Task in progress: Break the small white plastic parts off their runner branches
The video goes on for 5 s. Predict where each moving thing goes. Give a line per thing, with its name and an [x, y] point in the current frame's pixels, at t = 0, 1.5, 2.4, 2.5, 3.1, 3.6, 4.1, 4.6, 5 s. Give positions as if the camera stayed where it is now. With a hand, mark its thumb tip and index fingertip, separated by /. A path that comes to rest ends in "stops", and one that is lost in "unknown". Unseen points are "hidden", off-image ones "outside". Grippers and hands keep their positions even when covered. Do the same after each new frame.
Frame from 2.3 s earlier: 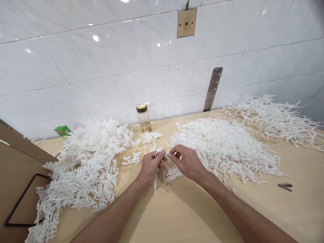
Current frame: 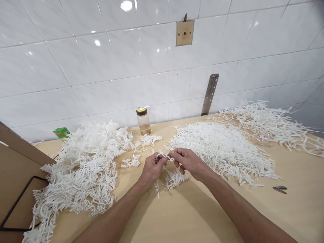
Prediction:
white plastic runner branch with small parts: [168, 170] [167, 171] [166, 173] [165, 173] [165, 172] [169, 173] [172, 171] [174, 174] [161, 179]
left hand: [169, 157]/[164, 164] [167, 156]/[164, 164] [165, 158]/[162, 165] [165, 157]/[161, 165] [161, 154]/[161, 162] [169, 163]/[169, 172] [182, 181]/[172, 193] [173, 176]/[173, 174] [154, 173]/[156, 172]
right hand: [170, 152]/[171, 160] [179, 148]/[179, 150] [170, 159]/[170, 161] [172, 158]/[171, 158] [172, 155]/[171, 159] [178, 172]/[177, 175] [185, 172]/[179, 175] [183, 168]/[179, 172] [173, 178]/[171, 183]

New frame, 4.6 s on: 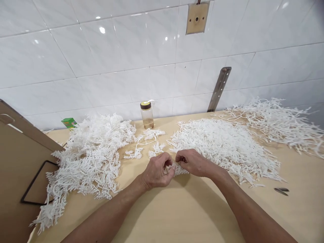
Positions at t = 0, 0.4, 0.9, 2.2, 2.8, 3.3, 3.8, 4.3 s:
white plastic runner branch with small parts: [174, 167] [161, 172] [158, 169] [157, 168] [158, 170] [159, 177] stops
left hand: [173, 170]/[173, 168] [154, 166]/[157, 165] [154, 161]/[155, 166] [160, 155]/[156, 163] [162, 158]/[161, 159] [163, 159]/[158, 163] [165, 158]/[162, 161] [165, 161]/[161, 163]
right hand: [183, 163]/[179, 166] [173, 171]/[171, 176] [171, 157]/[170, 158] [167, 153]/[167, 146] [164, 156]/[167, 160] [167, 158]/[170, 158] [164, 158]/[166, 158] [169, 151]/[171, 152]

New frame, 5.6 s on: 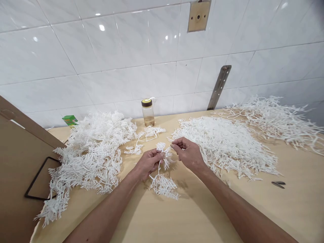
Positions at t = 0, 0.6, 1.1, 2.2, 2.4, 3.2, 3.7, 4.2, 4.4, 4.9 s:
white plastic runner branch with small parts: [163, 171] [165, 173] [166, 173] [167, 176] stops
left hand: [167, 153]/[163, 156] [166, 151]/[162, 160] [167, 153]/[162, 160] [170, 156]/[162, 163] [170, 156]/[160, 163] [168, 155]/[157, 163] [170, 155]/[160, 162] [170, 156]/[163, 163] [169, 155]/[162, 163] [169, 153]/[158, 163]
right hand: [172, 145]/[173, 146] [171, 146]/[172, 148] [170, 147]/[171, 149] [176, 149]/[174, 151] [183, 142]/[182, 143] [171, 153]/[168, 154] [170, 153]/[169, 154] [174, 148]/[172, 151] [184, 142]/[182, 142] [169, 152]/[167, 154]

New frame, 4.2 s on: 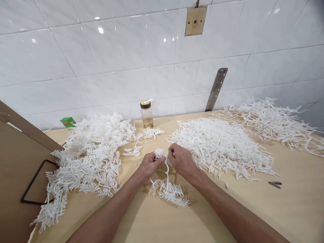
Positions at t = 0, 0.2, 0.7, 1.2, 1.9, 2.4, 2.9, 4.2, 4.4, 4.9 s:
right hand: [173, 150]/[171, 153] [183, 144]/[181, 144] [168, 154]/[166, 156] [167, 154]/[166, 157] [169, 155]/[168, 157] [184, 142]/[185, 145] [166, 157]/[165, 158] [173, 153]/[171, 156] [184, 145]/[182, 146] [167, 155]/[165, 158]

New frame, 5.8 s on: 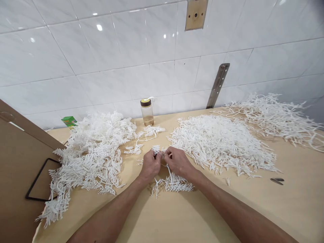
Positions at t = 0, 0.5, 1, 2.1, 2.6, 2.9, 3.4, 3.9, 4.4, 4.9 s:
right hand: [165, 154]/[167, 159] [165, 151]/[163, 153] [167, 149]/[166, 152] [166, 152]/[165, 155] [167, 151]/[165, 154] [167, 152]/[166, 154] [168, 152]/[167, 155] [168, 151]/[167, 155] stops

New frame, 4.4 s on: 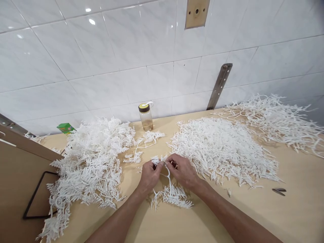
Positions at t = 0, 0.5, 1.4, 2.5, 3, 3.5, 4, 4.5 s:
white plastic runner branch with small parts: [168, 182] [169, 182] [167, 183] [160, 177] [164, 180] [164, 180] [162, 176] [161, 178]
left hand: [164, 161]/[161, 170] [164, 161]/[159, 171] [163, 161]/[157, 172] [158, 156]/[152, 167] [160, 160]/[162, 165] [161, 160]/[158, 171] [158, 157]/[158, 165] [163, 161]/[158, 162]
right hand: [168, 162]/[167, 166] [167, 162]/[165, 166] [177, 155]/[174, 154] [165, 170]/[166, 173] [176, 155]/[173, 155] [167, 162]/[166, 164] [166, 161]/[169, 166] [169, 159]/[171, 164]

